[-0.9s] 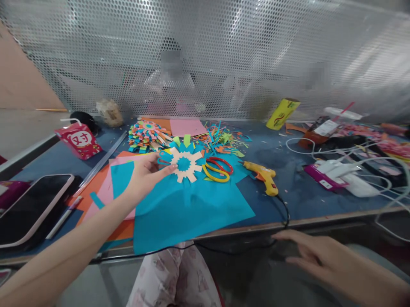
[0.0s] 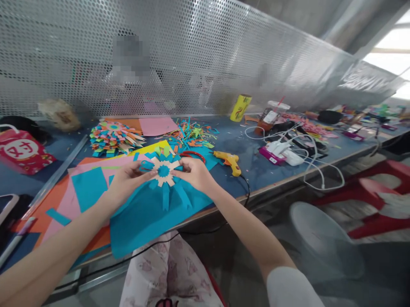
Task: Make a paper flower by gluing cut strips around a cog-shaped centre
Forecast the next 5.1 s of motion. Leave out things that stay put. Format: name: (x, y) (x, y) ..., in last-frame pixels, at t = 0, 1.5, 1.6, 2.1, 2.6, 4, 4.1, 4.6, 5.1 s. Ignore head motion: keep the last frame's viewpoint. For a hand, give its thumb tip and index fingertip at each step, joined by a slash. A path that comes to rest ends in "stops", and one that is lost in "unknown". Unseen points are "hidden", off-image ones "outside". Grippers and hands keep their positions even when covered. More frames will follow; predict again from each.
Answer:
paper flower with cog-shaped centre: (163, 171) (160, 160) (161, 164) (159, 178) (162, 179) (163, 177) (163, 178) (167, 176) (167, 176)
green paper strip: hidden hidden hidden (148, 158) (148, 160) (152, 168) (154, 169) (158, 169) (163, 176)
left hand: (160, 172)/(154, 169) (151, 163)/(149, 164) (148, 160)/(148, 162) (147, 159)/(142, 156) (147, 159)/(142, 155) (147, 160)/(149, 160) (151, 164)/(154, 162) (144, 166)/(147, 157) (156, 173)/(154, 171)
right hand: (165, 172)/(180, 172) (162, 160)/(169, 164) (162, 164)/(169, 167) (159, 178)/(169, 178) (162, 177)/(169, 178) (152, 173)/(154, 172) (154, 174)/(158, 180) (169, 174)/(170, 184) (171, 182)/(171, 194)

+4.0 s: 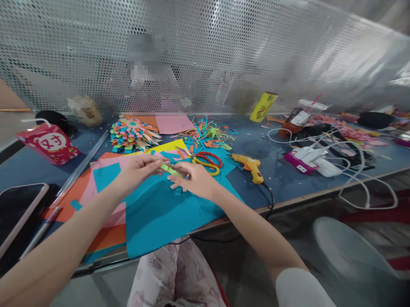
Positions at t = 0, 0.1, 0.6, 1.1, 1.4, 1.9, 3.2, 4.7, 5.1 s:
red and yellow handled scissors: (201, 160) (201, 160) (201, 160) (201, 160) (201, 160) (201, 160) (193, 160) (201, 164) (203, 169)
green paper strip: (168, 169) (170, 171) (175, 171) (179, 178) (180, 177) (173, 179) (152, 158) (150, 155) (151, 155)
left hand: (165, 161)/(166, 160) (169, 166)/(170, 163) (162, 169)/(165, 158) (173, 175)/(171, 173) (169, 169)/(167, 167) (170, 170)/(165, 168) (149, 152)/(148, 151) (152, 153)/(149, 153) (154, 155)/(149, 154)
right hand: (168, 175)/(170, 173) (170, 176)/(173, 182) (186, 177)/(186, 187) (188, 186)/(187, 199) (189, 190)/(195, 209) (197, 181)/(200, 194) (198, 171)/(205, 159) (205, 169)/(210, 159) (178, 241)/(168, 233)

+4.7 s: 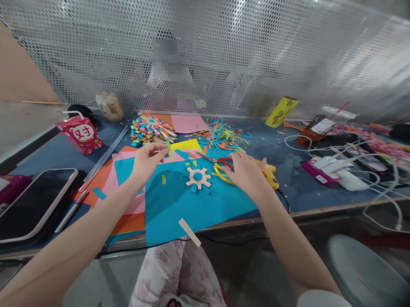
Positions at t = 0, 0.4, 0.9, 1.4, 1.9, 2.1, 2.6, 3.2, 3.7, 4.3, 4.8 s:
yellow hot glue gun: (267, 172) (267, 172) (267, 172) (272, 163) (224, 152) (216, 158) (215, 158) (214, 158) stops
red and yellow handled scissors: (218, 164) (226, 168) stops
green paper strip: (169, 151) (169, 151) (173, 159) (177, 160) (180, 160) (178, 160) stops
beige paper strip: (190, 232) (190, 235) (228, 145) hidden hidden hidden hidden hidden hidden hidden hidden
left hand: (171, 149)/(168, 149) (173, 151)/(167, 150) (179, 155)/(172, 156) (180, 156)/(174, 157) (182, 155)/(175, 157) (181, 155)/(174, 157) (181, 154)/(174, 157) (179, 153)/(173, 156) (179, 154)/(174, 157) (175, 152)/(170, 154) (176, 151)/(170, 154)
right hand: (220, 169)/(225, 160) (192, 236)/(182, 227) (240, 155)/(242, 153) (264, 162)/(278, 166) (220, 163)/(231, 156) (217, 166)/(224, 162) (217, 167)/(221, 162) (217, 167)/(220, 163) (215, 167)/(219, 165) (215, 169)/(221, 166) (210, 170)/(219, 165)

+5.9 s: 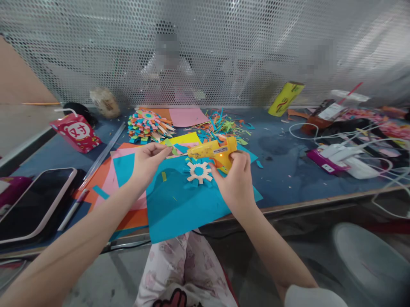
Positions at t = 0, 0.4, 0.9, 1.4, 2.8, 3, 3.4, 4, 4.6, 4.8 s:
yellow hot glue gun: (217, 151) (217, 153) (213, 153) (216, 153) (279, 164) stops
green paper strip: (174, 151) (175, 152) (173, 151) (174, 152) (170, 147) (167, 145) (167, 146) (176, 150) (179, 153) (179, 154)
left hand: (174, 149)/(169, 150) (172, 147)/(168, 149) (171, 146)/(168, 149) (172, 147)/(167, 149) (168, 141)/(162, 145) (167, 140)/(159, 144) (166, 140)/(160, 144) (176, 146)/(171, 151) (182, 152)/(175, 156) (183, 152)/(175, 157)
right hand: (213, 162)/(224, 159) (213, 164)/(224, 160) (214, 165)/(221, 161) (217, 165)/(223, 162) (206, 163)/(201, 154) (201, 156)/(191, 152) (199, 158)/(190, 151) (201, 150)/(199, 142) (202, 152)/(199, 147) (203, 153)/(199, 148)

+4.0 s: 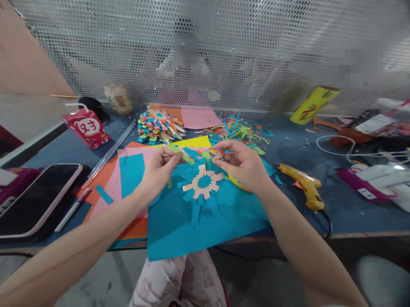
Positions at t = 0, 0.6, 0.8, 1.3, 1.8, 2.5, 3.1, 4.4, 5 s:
paper flower with cog-shaped centre: (204, 182) (204, 180) (204, 181) (205, 181) (207, 181) (209, 182) (211, 165) (195, 156) (198, 157)
green paper strip: (184, 156) (187, 161) (187, 161) (188, 161) (188, 160) (190, 163) (192, 175) (193, 180) (195, 180)
left hand: (185, 152)/(179, 157) (191, 160)/(182, 164) (191, 161)/(182, 165) (191, 162)/(184, 166) (194, 162)/(186, 167) (196, 163)/(187, 170) (182, 146)/(189, 157) (190, 161)/(177, 142) (190, 162)/(179, 147)
right hand: (213, 161)/(211, 151) (214, 163)/(211, 156) (215, 164)/(210, 158) (214, 164)/(210, 158) (214, 164)/(210, 157) (214, 163)/(210, 158) (230, 177)/(220, 180) (197, 172)/(202, 158) (199, 172)/(201, 159)

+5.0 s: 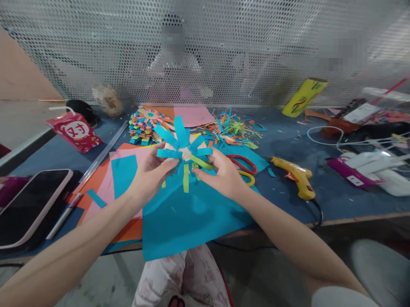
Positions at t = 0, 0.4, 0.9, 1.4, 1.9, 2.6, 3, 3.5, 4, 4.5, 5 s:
paper flower with cog-shaped centre: (186, 154) (176, 146) (177, 148) (179, 152) (177, 151) (177, 150) (177, 150) (178, 151) (179, 149) (182, 152) (181, 153)
yellow hot glue gun: (295, 174) (294, 170) (308, 153) (222, 154) (221, 153) (222, 155) (219, 155) (233, 149) (300, 168) (299, 181) (299, 181)
green paper strip: (186, 177) (185, 165) (185, 168) (185, 173) (184, 171) (184, 171) (185, 172) (185, 172) (187, 171) (187, 173) (189, 174)
left hand: (181, 160)/(169, 145) (174, 152)/(165, 151) (176, 155)/(167, 153) (178, 156)/(168, 156) (175, 155)/(167, 154) (175, 155)/(167, 154) (176, 156)/(167, 155) (177, 157)/(167, 156) (174, 154)/(168, 154) (177, 157)/(172, 156) (181, 158)/(172, 156)
right hand: (190, 169)/(192, 156) (269, 161)/(286, 165) (286, 170)/(311, 163) (225, 171)/(232, 158) (229, 172)/(233, 160) (230, 172)/(234, 164) (232, 172)/(232, 164) (239, 168)/(247, 159) (288, 169)/(303, 177) (195, 191)/(189, 192) (201, 180)/(196, 184)

